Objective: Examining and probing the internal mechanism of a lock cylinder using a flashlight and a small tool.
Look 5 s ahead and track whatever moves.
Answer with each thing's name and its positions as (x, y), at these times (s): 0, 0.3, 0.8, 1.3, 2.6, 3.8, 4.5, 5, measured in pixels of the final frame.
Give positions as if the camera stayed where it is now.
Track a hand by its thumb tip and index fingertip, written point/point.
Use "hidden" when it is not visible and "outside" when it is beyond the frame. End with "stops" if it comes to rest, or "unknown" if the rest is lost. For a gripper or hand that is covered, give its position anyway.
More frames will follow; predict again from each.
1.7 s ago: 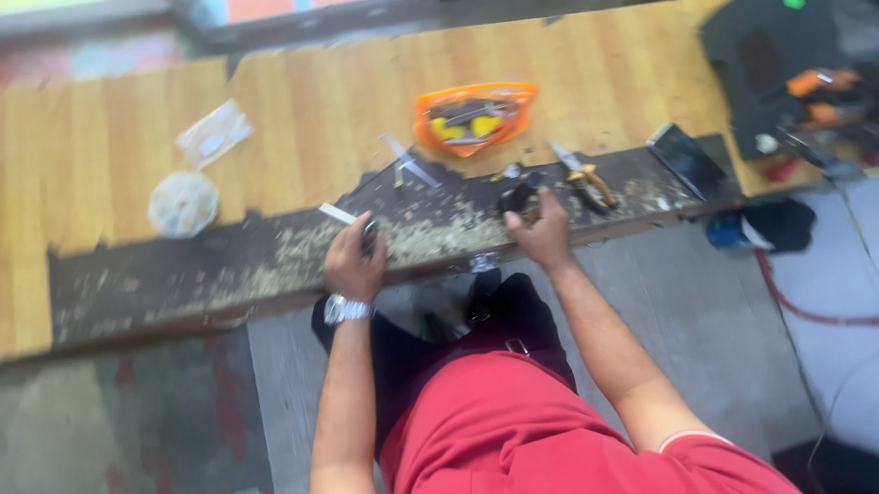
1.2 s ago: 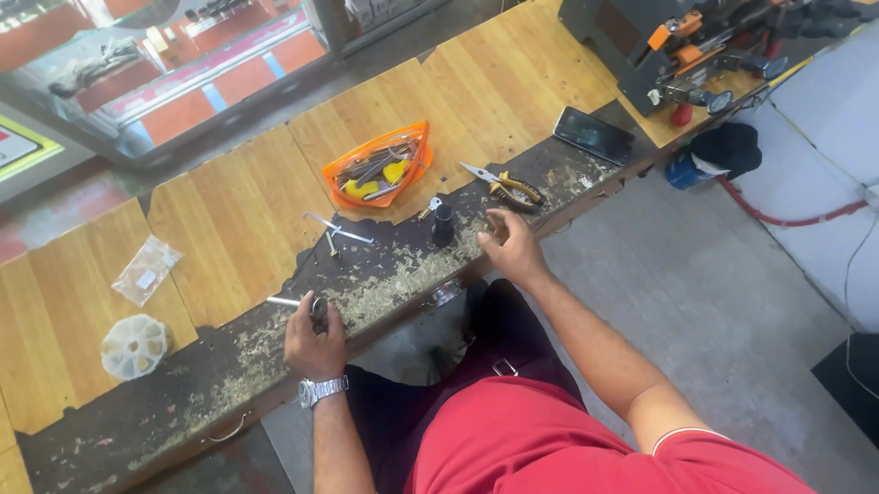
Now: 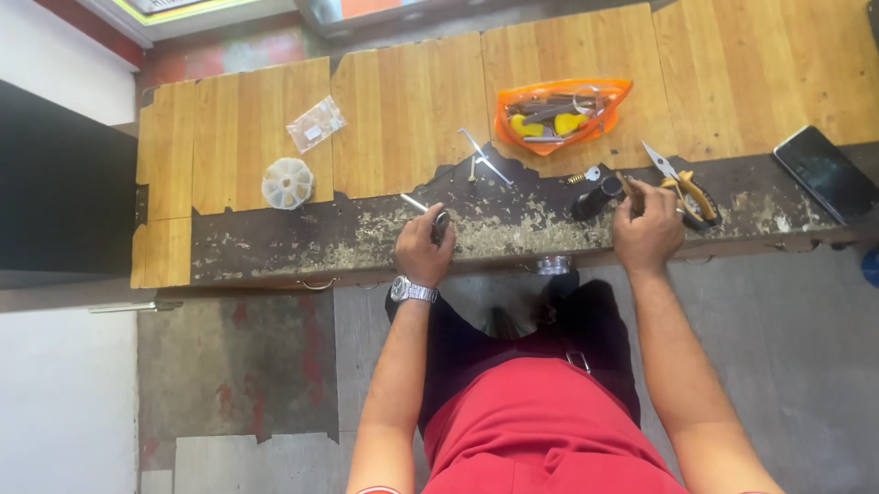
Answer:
metal lock body with silver shackle: (439, 225) (439, 226) (471, 269) (466, 275) (469, 288) (474, 301) (442, 268) (439, 268)
black flashlight: (596, 199) (596, 199) (596, 199) (596, 199) (657, 355) (578, 309) outside outside
left hand: (448, 227)/(441, 208) (449, 228)/(440, 208) (487, 268)/(477, 245) (483, 271)/(478, 249) (479, 295)/(476, 273) (482, 305)/(487, 281) (452, 268)/(457, 245) (449, 269)/(452, 245)
right hand: (627, 204)/(631, 189) (627, 205)/(632, 189) (626, 204)/(631, 190) (627, 205)/(631, 192) (590, 340)/(596, 302) (547, 322)/(546, 289) outside/(584, 474) outside

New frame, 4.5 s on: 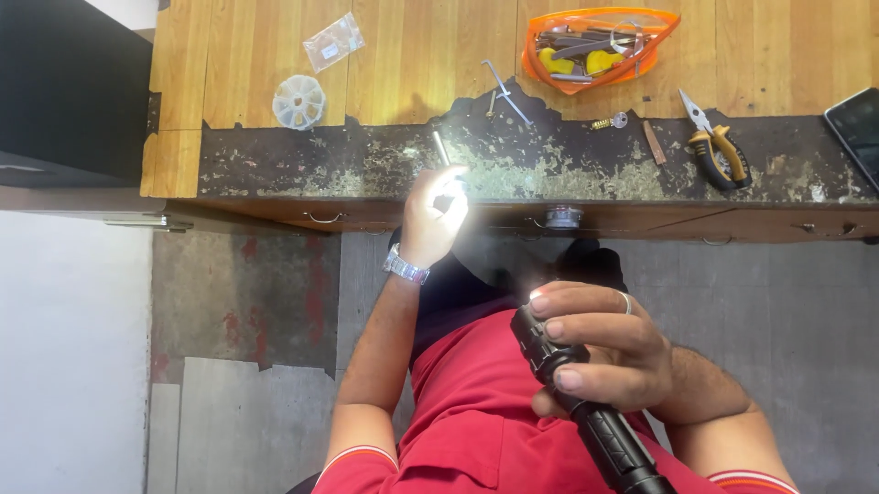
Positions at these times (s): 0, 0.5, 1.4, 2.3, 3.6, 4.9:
metal lock body with silver shackle: (448, 193) (445, 193) (444, 196) (464, 204) (527, 235) (478, 217)
black flashlight: (588, 408) (572, 412) (571, 409) (612, 241) (537, 193) (631, 485)
left hand: (458, 195)/(465, 170) (455, 196)/(461, 170) (451, 203)/(462, 173) (474, 210)/(480, 180) (537, 243)/(547, 218) (491, 222)/(498, 199)
right hand: (542, 405)/(562, 374) (533, 424)/(554, 394) (531, 420)/(553, 392) (558, 247)/(562, 239) (528, 190)/(509, 192) (579, 485)/(574, 447)

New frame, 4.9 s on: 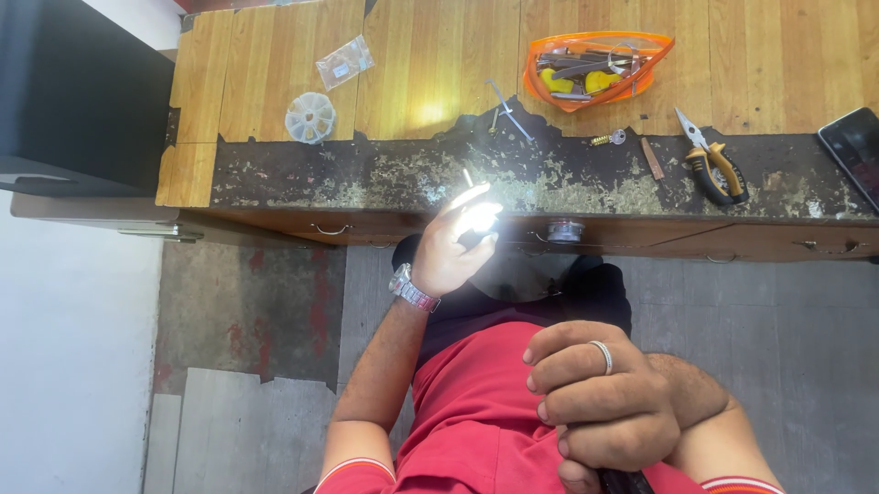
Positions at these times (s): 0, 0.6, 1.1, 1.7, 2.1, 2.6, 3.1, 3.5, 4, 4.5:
metal lock body with silver shackle: (478, 225) (478, 231) (475, 232) (476, 230) (476, 230) (476, 231) (474, 232) (471, 233) (485, 244) (521, 247)
black flashlight: (621, 480) (613, 480) (591, 475) (577, 481) (592, 479) (596, 477) (590, 478) (582, 478) (570, 214) (534, 215)
left hand: (491, 231)/(497, 208) (490, 235)/(500, 213) (488, 237)/(498, 215) (485, 235)/(496, 213) (487, 233)/(498, 212) (489, 235)/(498, 212) (485, 234)/(495, 212) (484, 234)/(493, 212) (498, 248)/(501, 221) (528, 251)/(534, 225)
right hand: (568, 476)/(565, 441) (559, 473)/(556, 443) (536, 461)/(540, 433) (526, 467)/(533, 435) (543, 473)/(543, 437) (552, 473)/(546, 440) (541, 473)/(538, 440) (533, 474)/(535, 440) (533, 214)/(522, 227) (527, 218)/(513, 225)

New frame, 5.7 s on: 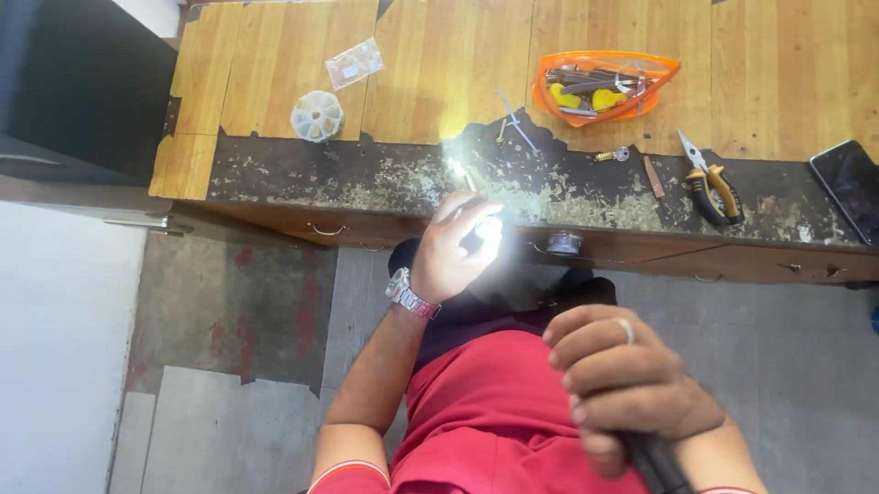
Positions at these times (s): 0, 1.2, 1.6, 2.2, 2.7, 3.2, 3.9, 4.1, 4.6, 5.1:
metal lock body with silver shackle: (481, 231) (485, 233) (484, 234) (484, 237) (481, 230) (463, 208) stops
black flashlight: (646, 450) (599, 491) (597, 490) (595, 490) (603, 493) outside outside outside outside outside
left hand: (489, 234)/(501, 207) (494, 236)/(505, 212) (492, 238)/(505, 212) (494, 239)/(505, 217) (488, 233)/(499, 206) (466, 214)/(477, 192) stops
right hand: (602, 436)/(586, 405) (550, 483)/(541, 447) (547, 479)/(541, 446) (544, 480)/(536, 448) (551, 478)/(543, 447) (550, 483)/(545, 452) (554, 483)/(548, 450) (558, 484)/(548, 450) (563, 485)/(552, 452) (568, 486)/(556, 450)

